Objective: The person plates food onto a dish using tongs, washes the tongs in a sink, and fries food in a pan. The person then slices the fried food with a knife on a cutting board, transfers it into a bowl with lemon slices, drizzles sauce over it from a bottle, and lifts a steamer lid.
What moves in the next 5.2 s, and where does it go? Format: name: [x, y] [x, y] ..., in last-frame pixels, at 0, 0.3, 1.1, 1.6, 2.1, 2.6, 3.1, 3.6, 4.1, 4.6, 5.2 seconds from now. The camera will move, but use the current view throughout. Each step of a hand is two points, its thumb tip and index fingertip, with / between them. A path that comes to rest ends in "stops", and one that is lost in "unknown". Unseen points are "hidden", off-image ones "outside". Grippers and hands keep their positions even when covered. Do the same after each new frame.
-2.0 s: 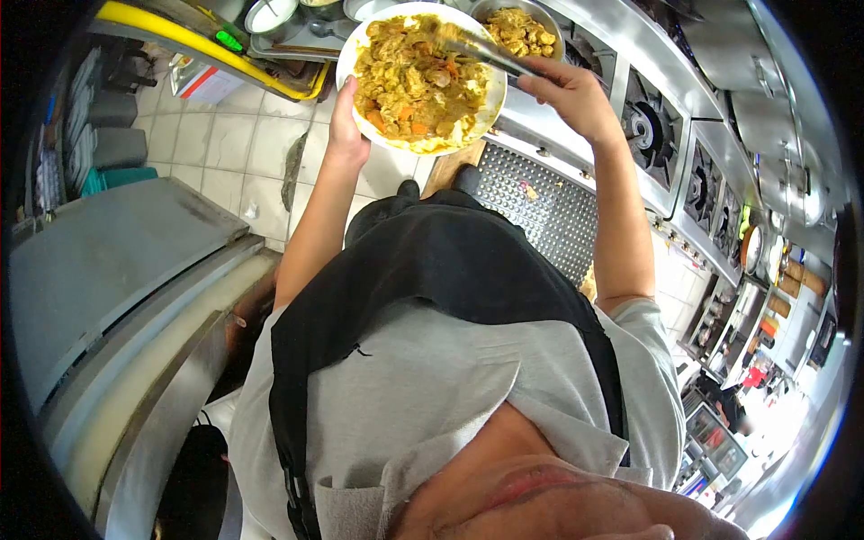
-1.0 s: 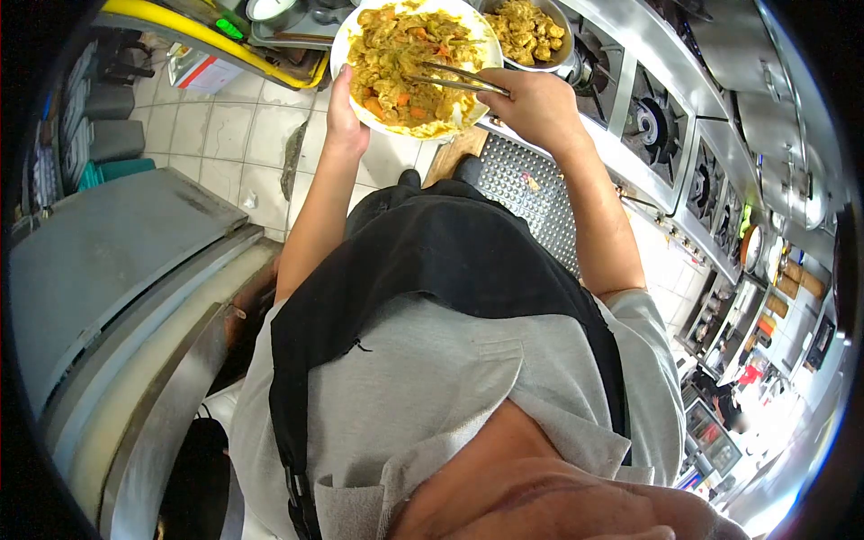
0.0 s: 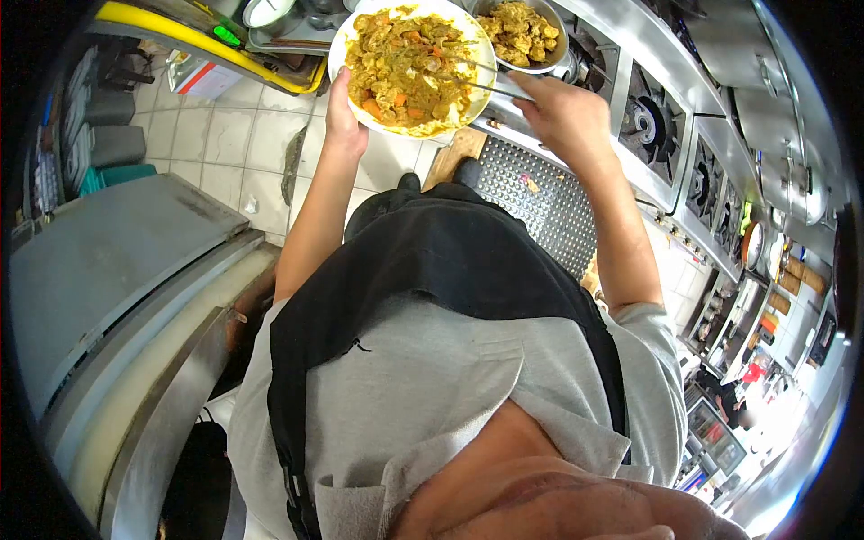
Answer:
metal tongs: [497, 80] [472, 74] [521, 99] [505, 114] [456, 113] [446, 50] [480, 80] [463, 77] [539, 47] [565, 40] [525, 47]
right hand: [524, 98]/[519, 72] [511, 92]/[499, 75] [534, 110]/[538, 81] [512, 124]/[508, 95] [477, 127]/[474, 100] [472, 70]/[471, 48] [497, 88]/[490, 62] [483, 91]/[481, 72] [565, 81]/[568, 63] [577, 63]/[583, 48] [552, 74]/[549, 55]

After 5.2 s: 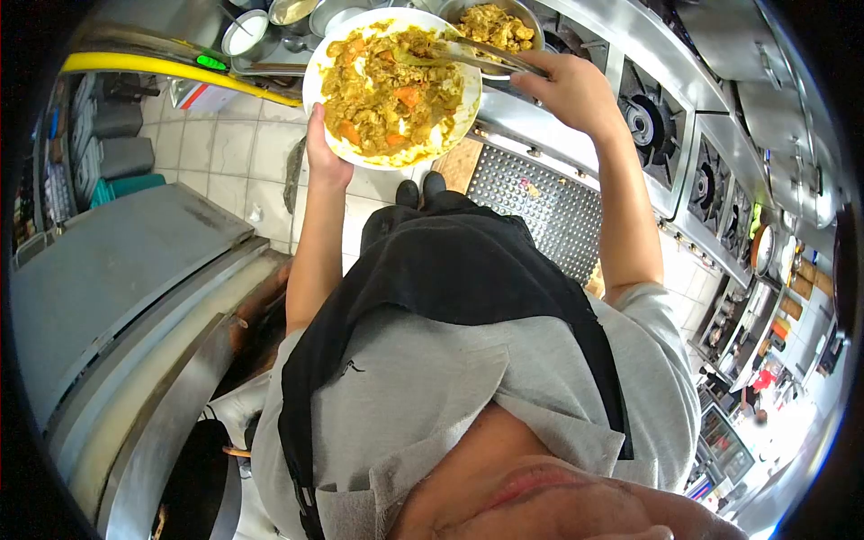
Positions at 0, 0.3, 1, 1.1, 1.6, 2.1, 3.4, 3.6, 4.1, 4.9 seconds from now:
white plate of yellow curry: [391, 88] [395, 88] [403, 88] [403, 88] [411, 86] [411, 82] [360, 92] [351, 95] [319, 84] [223, 100]
metal tongs: [486, 57] [473, 96] [482, 102] [493, 114] [499, 65] [537, 44] [453, 55] [411, 72] [366, 50] [301, 56]
right hand: [515, 82]/[514, 62] [503, 116]/[499, 88] [516, 118]/[511, 93] [527, 132]/[521, 103] [529, 85]/[525, 64] [558, 68]/[559, 50] [487, 71]/[492, 49] [439, 79]/[434, 62] [395, 53]/[390, 37] [323, 59]/[323, 44]

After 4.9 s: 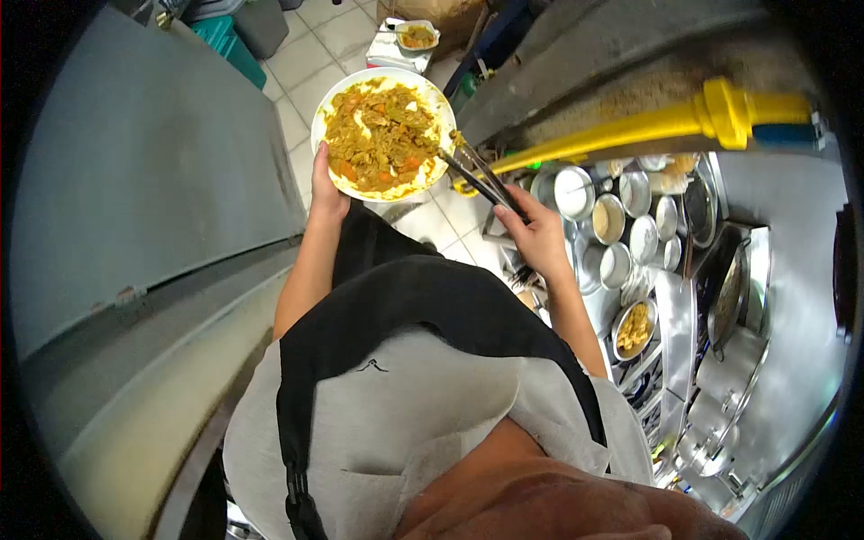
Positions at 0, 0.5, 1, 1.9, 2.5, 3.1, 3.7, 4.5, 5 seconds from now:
white plate of yellow curry: [383, 134] [313, 46] outside hidden hidden hidden hidden hidden hidden
metal tongs: [482, 178] [451, 54] outside outside outside outside [264, 159] [355, 390] [414, 490]
left hand: [322, 142]/[344, 130] [275, 72]/[297, 65] outside unknown
right hand: [499, 209]/[506, 188] [455, 78]/[462, 74] outside outside outside outside [257, 136]/[259, 146] [345, 376]/[338, 367] [404, 488]/[399, 477]

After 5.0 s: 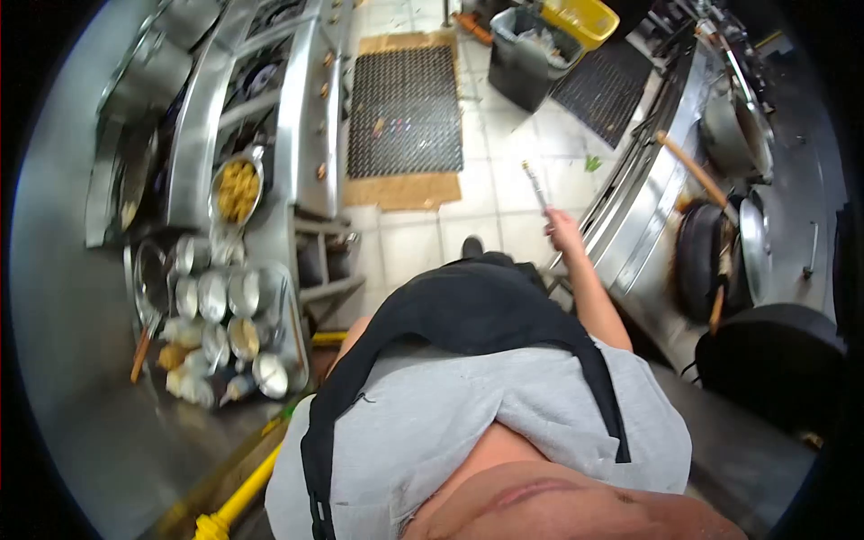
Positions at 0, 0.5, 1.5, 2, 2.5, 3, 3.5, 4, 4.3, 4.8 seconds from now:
metal tongs: [537, 190] [433, 24] outside outside outside outside outside outside outside outside
left hand: [381, 318]/[377, 320] [446, 36]/[456, 43] outside outside outside outside outside outside outside outside
right hand: [545, 206]/[542, 216] [447, 40]/[445, 39] outside outside outside outside outside outside outside outside

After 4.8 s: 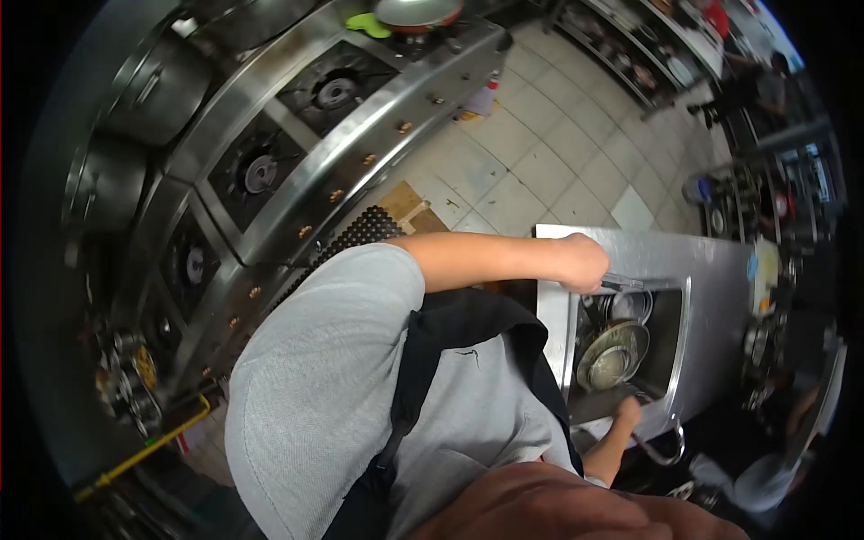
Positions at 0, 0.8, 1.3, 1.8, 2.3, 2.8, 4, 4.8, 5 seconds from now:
metal tongs: [618, 285] [378, 128] [233, 274] [184, 408] [154, 436] [142, 383] hidden hidden hidden
left hand: [590, 283]/[582, 274] [365, 153]/[359, 155] [231, 292]/[222, 287] [192, 410]/[190, 414] [158, 432]/[159, 437] [149, 393]/[147, 393] [234, 339]/[229, 343] [264, 323]/[257, 323] [256, 332]/[249, 333]
right hand: [627, 402]/[627, 404] [599, 344]/[605, 347] [402, 191]/[414, 182] [375, 324]/[383, 321] [258, 325]/[265, 325] [223, 357]/[232, 349] [554, 398]/[555, 395] [639, 394]/[640, 379] [642, 408]/[646, 387]

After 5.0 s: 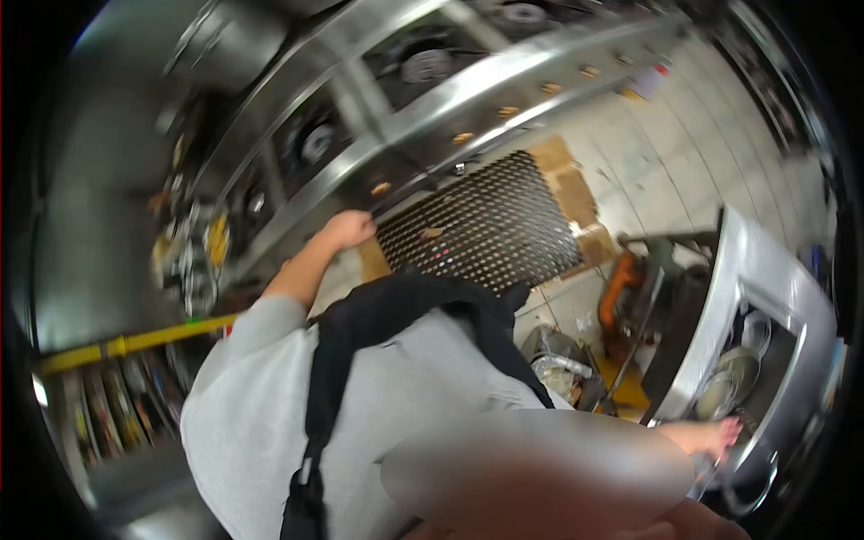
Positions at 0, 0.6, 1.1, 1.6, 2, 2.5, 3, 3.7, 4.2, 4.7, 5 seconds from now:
mesh skimmer with dark wooden handle: hidden hidden [164, 207] [133, 198] [145, 165] [147, 185] [134, 169] [126, 174] [135, 179] [129, 178] [208, 136]
golden fried food pieces: [180, 155] [180, 155] [180, 155] [180, 155] [180, 155] [175, 159] [161, 133] [166, 137] [169, 140] [164, 144] [257, 120]
left hand: [374, 231]/[364, 230] [329, 296]/[329, 285] [311, 349]/[318, 353] [283, 334]/[291, 338] [278, 329]/[284, 332] [278, 332]/[285, 336] [278, 328]/[285, 332] [279, 330]/[285, 335] [278, 327]/[285, 332] [287, 296]/[291, 301] [312, 270]/[314, 273]
right hand: [727, 459]/[737, 438] [309, 174]/[317, 162] [169, 229]/[174, 230] [152, 203]/[155, 200] [169, 172]/[172, 175] [160, 190]/[161, 191] [152, 176]/[154, 179] [145, 174]/[147, 178] [156, 179]/[158, 182] [165, 186]/[170, 193] [254, 252]/[282, 221]

